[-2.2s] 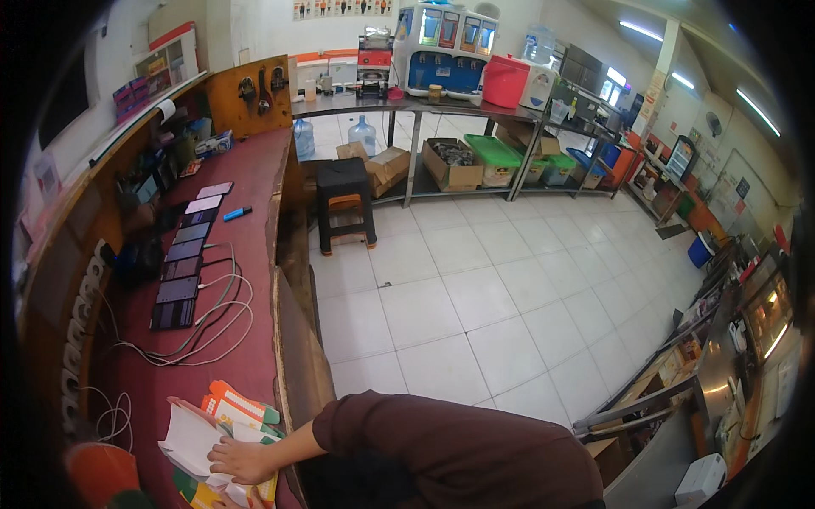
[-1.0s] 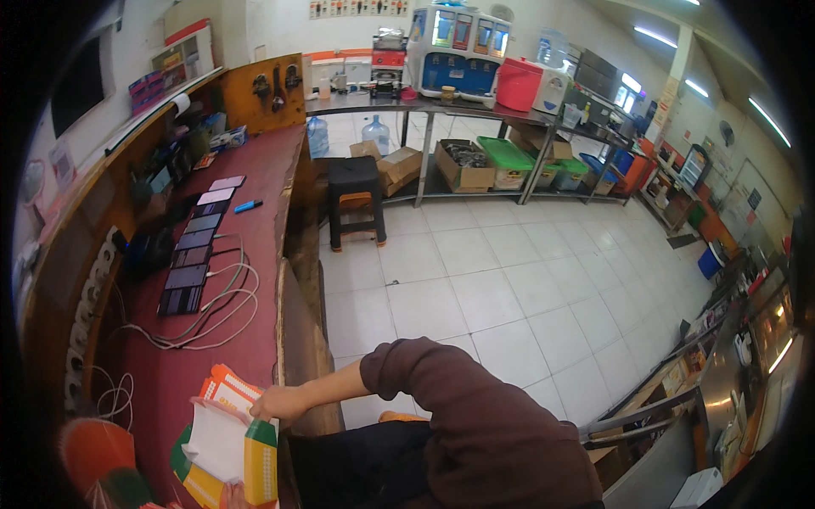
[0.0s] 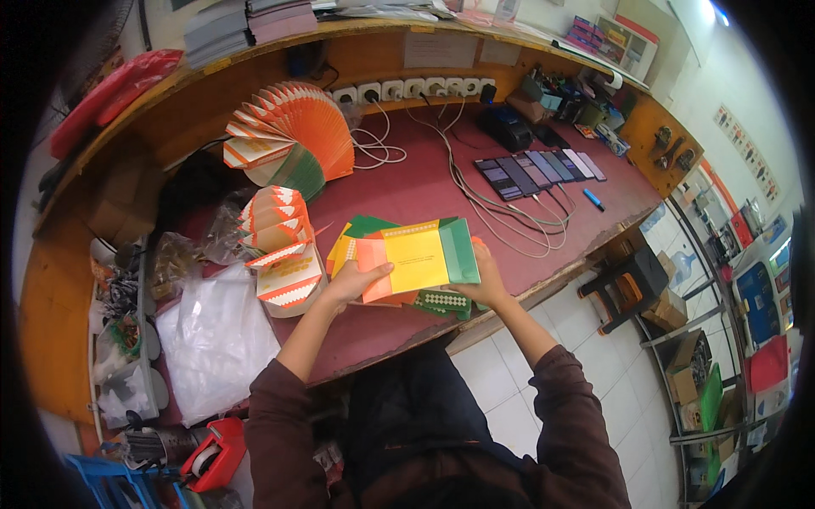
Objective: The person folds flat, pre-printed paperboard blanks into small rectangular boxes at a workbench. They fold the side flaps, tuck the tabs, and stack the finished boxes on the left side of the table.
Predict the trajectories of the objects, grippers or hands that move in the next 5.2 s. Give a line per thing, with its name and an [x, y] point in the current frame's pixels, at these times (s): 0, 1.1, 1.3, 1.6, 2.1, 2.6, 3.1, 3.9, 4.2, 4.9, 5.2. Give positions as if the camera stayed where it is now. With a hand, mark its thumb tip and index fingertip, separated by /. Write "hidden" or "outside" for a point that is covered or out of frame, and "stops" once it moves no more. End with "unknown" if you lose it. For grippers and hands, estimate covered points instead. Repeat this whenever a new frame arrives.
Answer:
stack of flat paperboard blanks: [415, 258] [420, 263] [413, 266] [415, 252] [440, 243] [477, 267] [433, 242] [439, 256] [446, 290] [443, 284] [461, 243]
left hand: [389, 265]/[385, 264] [406, 281]/[373, 280] [404, 281]/[373, 279] [401, 267]/[383, 265] [405, 286]/[409, 260] [411, 291]/[408, 282] [415, 279]/[389, 274] [439, 221]/[390, 208] [451, 285]/[418, 253] [441, 237]/[424, 226] [392, 221]/[396, 231]
right hand: [442, 288]/[448, 248] [447, 265]/[472, 218] [417, 228]/[440, 190] [432, 233]/[459, 199] [465, 280]/[463, 265] [471, 294]/[466, 279] [457, 285]/[476, 280] [484, 233]/[499, 224] [452, 260]/[467, 242] [453, 222]/[476, 222] [510, 227]/[537, 197]

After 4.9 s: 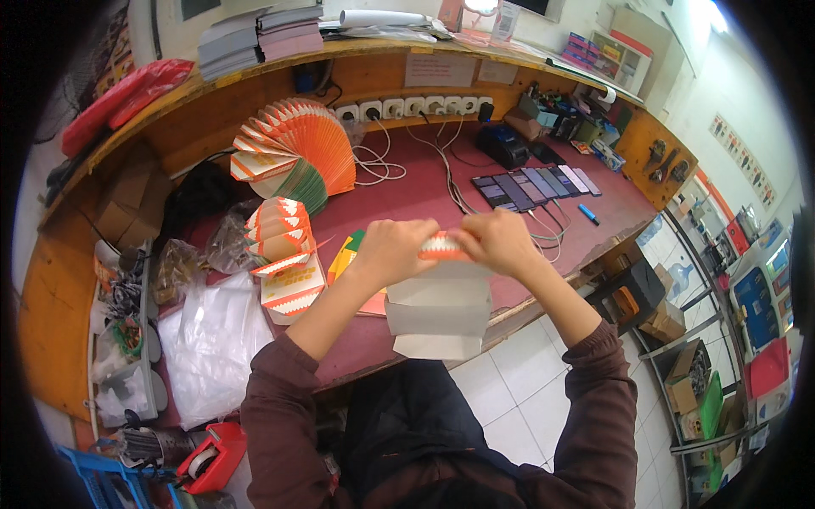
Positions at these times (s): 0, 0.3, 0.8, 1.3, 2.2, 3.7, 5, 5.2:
stack of flat paperboard blanks: [439, 295] [457, 256] [439, 265] [429, 281] [414, 281] [383, 293] stops
printed paperboard box: hidden hidden hidden hidden hidden [402, 303] [424, 233] [424, 227]
left hand: [438, 250]/[422, 239] [391, 235]/[395, 244] [412, 258]/[395, 220] [475, 276]/[471, 241] [460, 310]/[442, 258] [480, 287]/[484, 275] [396, 254]/[393, 246] [420, 263]/[413, 254]
right hand: [449, 236]/[471, 235] [504, 241]/[531, 212] [495, 220]/[497, 225] [477, 219]/[485, 233] [476, 287]/[491, 270] [499, 265]/[498, 251] [446, 294]/[438, 254] [477, 269]/[479, 243]

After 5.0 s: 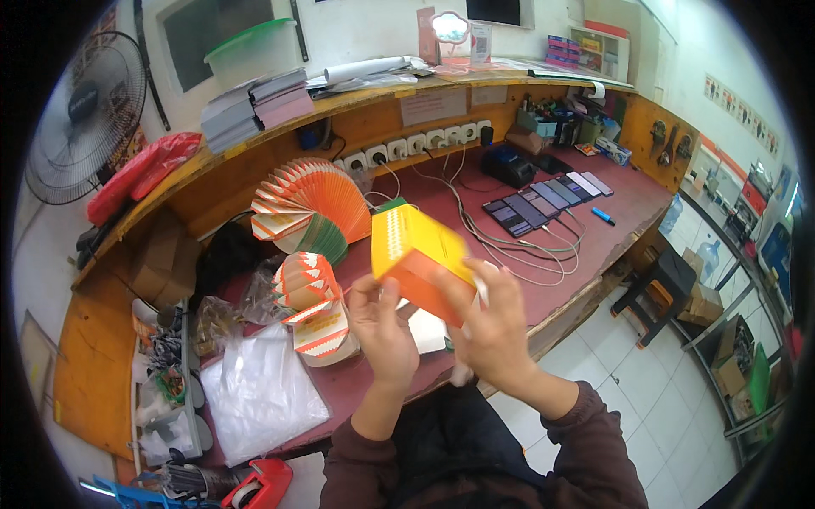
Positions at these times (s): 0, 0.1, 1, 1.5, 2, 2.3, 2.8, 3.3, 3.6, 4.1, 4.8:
printed paperboard box: [424, 265] [422, 259] [408, 277] [427, 294] [409, 341] [395, 335] [441, 309] [415, 338] [411, 320] [408, 320] [403, 304]
left hand: [402, 287]/[398, 280] [421, 292]/[415, 285] [461, 309]/[439, 281] [483, 335]/[470, 320] [475, 325]/[479, 314] [450, 314]/[444, 285] [453, 311]/[463, 287] [450, 323]/[450, 318] [458, 327]/[456, 319] [449, 327]/[438, 302] [446, 309]/[428, 282]
right hand: [453, 317]/[437, 282] [478, 290]/[474, 266] [458, 311]/[459, 284] [492, 301]/[499, 302] [487, 311]/[491, 304] [464, 337]/[461, 297] [494, 308]/[494, 297] [466, 325]/[469, 315] [464, 323]/[469, 315] [456, 335]/[455, 313] [476, 307]/[479, 298]

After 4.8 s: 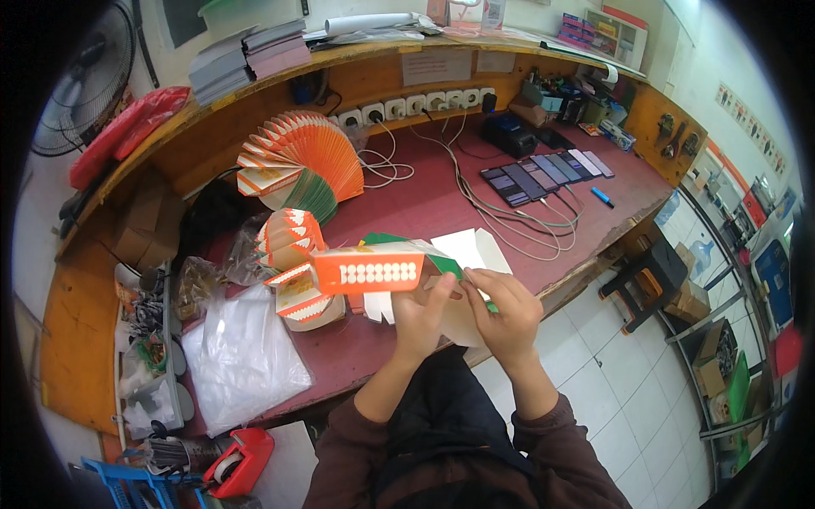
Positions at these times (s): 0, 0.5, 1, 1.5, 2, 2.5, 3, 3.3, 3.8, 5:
printed paperboard box: [395, 274] [386, 295] [390, 315] [395, 274] [419, 287] [410, 297] [399, 301] [394, 299] [410, 278] [434, 411]
left hand: [440, 282]/[422, 251] [423, 292]/[412, 264] [448, 313]/[435, 290] [419, 282]/[407, 263] [457, 300]/[452, 285] [450, 306]/[456, 287] [443, 301]/[444, 276] [436, 300]/[439, 280] [416, 301]/[421, 286] [425, 381]/[423, 381]
right hand: [473, 281]/[477, 272] [465, 286]/[473, 285] [464, 287]/[469, 288] [461, 302]/[464, 266] [490, 272]/[490, 274] [465, 293]/[472, 297] [456, 300]/[461, 293] [456, 296]/[459, 290] [437, 324]/[436, 300] [457, 376]/[469, 382]

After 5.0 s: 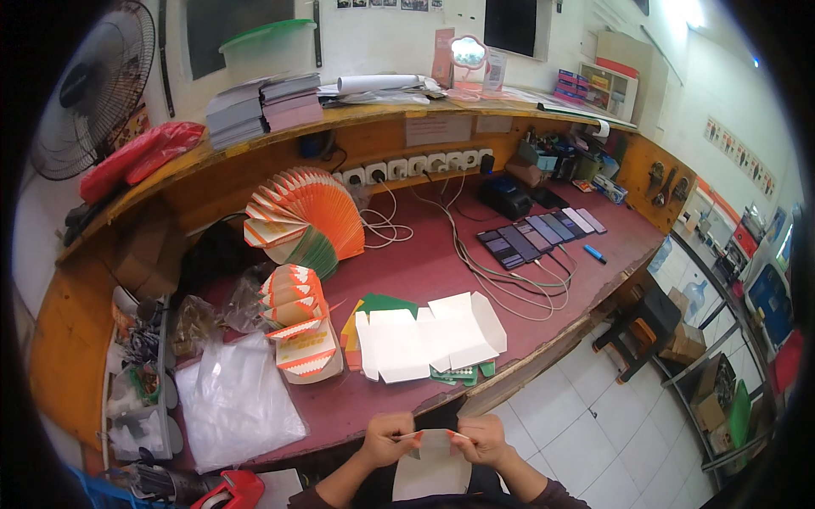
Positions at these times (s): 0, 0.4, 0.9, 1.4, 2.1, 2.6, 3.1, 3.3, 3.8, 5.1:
printed paperboard box: [432, 464] [419, 447] [369, 389] [308, 338] [304, 349] stops
printed paperboard box: hidden hidden hidden hidden [443, 338] [430, 322] [419, 334] [414, 330] [404, 330] [411, 352]
left hand: [421, 437]/[418, 437] [415, 460]/[424, 463] [287, 366]/[287, 359] [293, 357]/[278, 330] [390, 390]/[381, 377] [449, 343]/[450, 342] [428, 341]/[426, 331] [444, 363]/[442, 351] [416, 350]/[406, 338] [460, 367]/[449, 346]
right hand: [452, 432]/[464, 438] [448, 404]/[441, 420] [384, 375]/[379, 369] [334, 331]/[343, 319] [487, 346]/[504, 324] [449, 341]/[454, 326] [458, 343]/[462, 337] [452, 358]/[458, 352] [430, 383]/[421, 343] [477, 358]/[474, 349]

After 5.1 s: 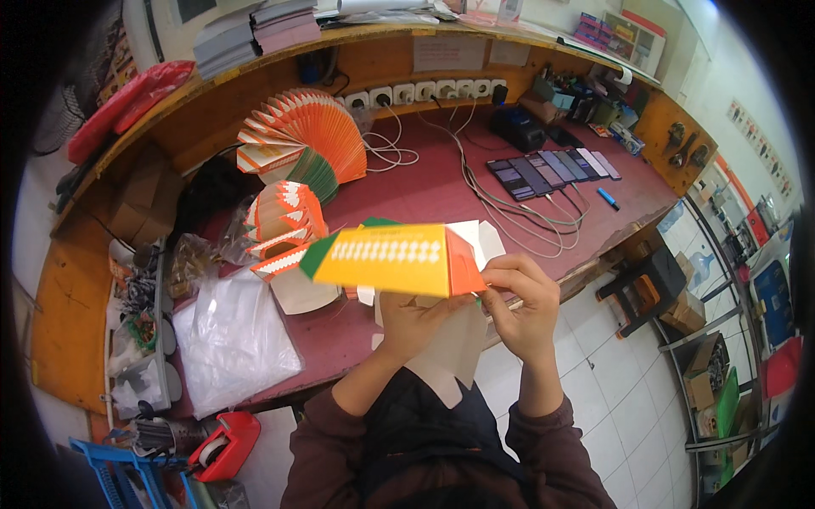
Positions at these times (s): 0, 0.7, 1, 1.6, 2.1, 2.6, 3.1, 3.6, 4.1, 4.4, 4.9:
printed paperboard box: [410, 277] [392, 270] [395, 268] [438, 249] [390, 305] [402, 278] [422, 321] [419, 343] [416, 325] [402, 327] [414, 349]
left hand: [463, 297]/[452, 273] [422, 266]/[419, 252] [474, 313]/[465, 299] [466, 313]/[464, 317] [463, 334]/[467, 317] [414, 303]/[432, 290] [203, 272]/[204, 252] [180, 266]/[179, 252] [165, 344]/[157, 330] [441, 332]/[433, 309] [423, 303]/[420, 294]
right hand: [484, 288]/[480, 277] [477, 300]/[476, 289] [486, 289]/[485, 288] [494, 297]/[496, 299] [474, 323]/[478, 324] [459, 330]/[463, 307] [466, 285]/[462, 266] [447, 298]/[445, 281] [451, 286]/[455, 271] [453, 287]/[459, 274] [457, 312]/[458, 304]

